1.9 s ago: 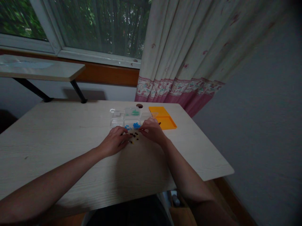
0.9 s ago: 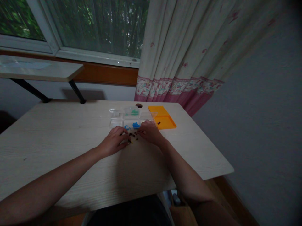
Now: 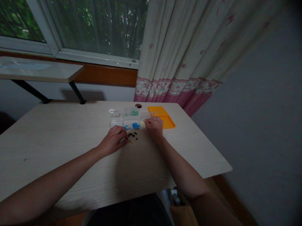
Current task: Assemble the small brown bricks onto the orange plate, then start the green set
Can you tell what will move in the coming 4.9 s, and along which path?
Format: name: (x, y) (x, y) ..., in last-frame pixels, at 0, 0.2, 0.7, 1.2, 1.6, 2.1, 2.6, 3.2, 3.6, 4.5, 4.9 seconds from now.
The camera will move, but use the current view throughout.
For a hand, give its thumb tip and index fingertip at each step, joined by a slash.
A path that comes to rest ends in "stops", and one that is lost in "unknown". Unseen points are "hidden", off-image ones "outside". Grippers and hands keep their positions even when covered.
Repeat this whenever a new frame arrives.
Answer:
small yellow brick: (132, 142) (132, 142) (132, 142) (132, 142) (132, 142) (132, 142) (132, 142) (132, 142) (132, 142) (132, 139) (132, 134)
left hand: (127, 140)/(127, 139) (121, 134)/(126, 132) (113, 131)/(119, 132) (108, 128)/(113, 129) (112, 132)/(114, 133) (108, 129)/(113, 124) (107, 128)/(112, 126) (108, 128)/(112, 127) (107, 128)/(112, 125) (122, 134)/(126, 134) (124, 135)/(127, 132)
right hand: (145, 121)/(145, 122) (146, 121)/(145, 121) (146, 121)/(145, 121) (146, 120)/(146, 121) (147, 120)/(146, 121) (147, 120)/(146, 121) (145, 121)/(145, 121) (133, 143)/(133, 141) (134, 141)/(133, 142) (132, 141)/(131, 141) (133, 136)/(133, 136)

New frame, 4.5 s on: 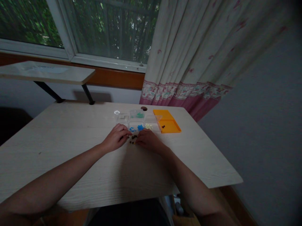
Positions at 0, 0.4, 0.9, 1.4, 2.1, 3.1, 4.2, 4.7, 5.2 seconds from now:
small yellow brick: (136, 141) (137, 136) (133, 137) (133, 136) (126, 128) hidden hidden hidden hidden
left hand: (128, 136)/(132, 135) (129, 136)/(132, 134) (131, 139)/(133, 137) (130, 139)/(133, 138) (124, 128)/(125, 127) (120, 125)/(119, 125) (121, 125)/(121, 123) (126, 132)/(129, 129) (129, 137)/(132, 133)
right hand: (137, 143)/(136, 143) (138, 138)/(138, 138) (136, 138)/(135, 138) (135, 138)/(134, 139) (141, 142)/(139, 142) (141, 141)/(141, 142) (141, 137)/(139, 138) (139, 135)/(139, 135) (137, 135)/(136, 135)

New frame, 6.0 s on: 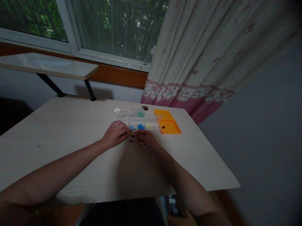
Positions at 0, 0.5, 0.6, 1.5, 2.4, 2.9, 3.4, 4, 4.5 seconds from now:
left hand: (130, 135)/(131, 132) (129, 135)/(132, 132) (129, 135)/(131, 132) (127, 129)/(129, 128) (125, 126)/(127, 125) (125, 126)/(127, 125) (122, 123)/(122, 122) stops

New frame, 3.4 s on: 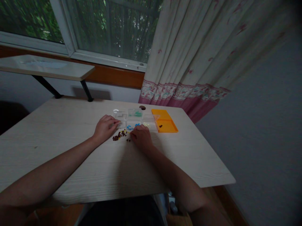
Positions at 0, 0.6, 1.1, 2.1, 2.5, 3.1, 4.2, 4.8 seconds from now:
small yellow brick: hidden hidden (131, 132) (129, 130) (128, 131) (128, 130) (118, 120) (118, 121)
left hand: (119, 123)/(120, 122) (119, 123)/(119, 123) (118, 123)/(119, 122) (124, 132)/(128, 128) (124, 132)/(127, 130) (124, 132)/(126, 131) (117, 120)/(117, 120) (117, 121)/(118, 120)
right hand: (131, 134)/(132, 135) (132, 133)/(131, 134) (132, 133)/(131, 133) (130, 132)/(129, 132) (130, 132)/(128, 133) (131, 131)/(128, 130) (130, 134)/(127, 131) (128, 135)/(125, 131)

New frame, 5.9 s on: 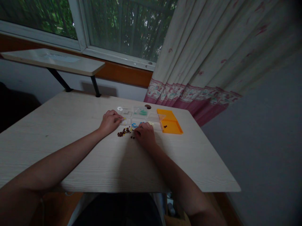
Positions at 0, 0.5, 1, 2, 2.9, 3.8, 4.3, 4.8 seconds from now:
left hand: (123, 119)/(123, 118) (123, 119)/(123, 119) (122, 119)/(123, 118) (122, 118)/(123, 118) (129, 129)/(132, 126) (129, 130)/(131, 129) (128, 125)/(129, 125) (126, 120)/(126, 120)

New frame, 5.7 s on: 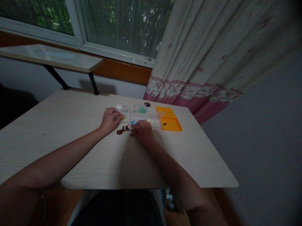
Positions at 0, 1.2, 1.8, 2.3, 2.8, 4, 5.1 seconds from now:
left hand: (123, 116)/(123, 116) (122, 117)/(122, 117) (123, 117)/(122, 117) (122, 117)/(121, 117) (122, 116)/(122, 117) (132, 123)/(132, 126) (131, 122)/(131, 125)

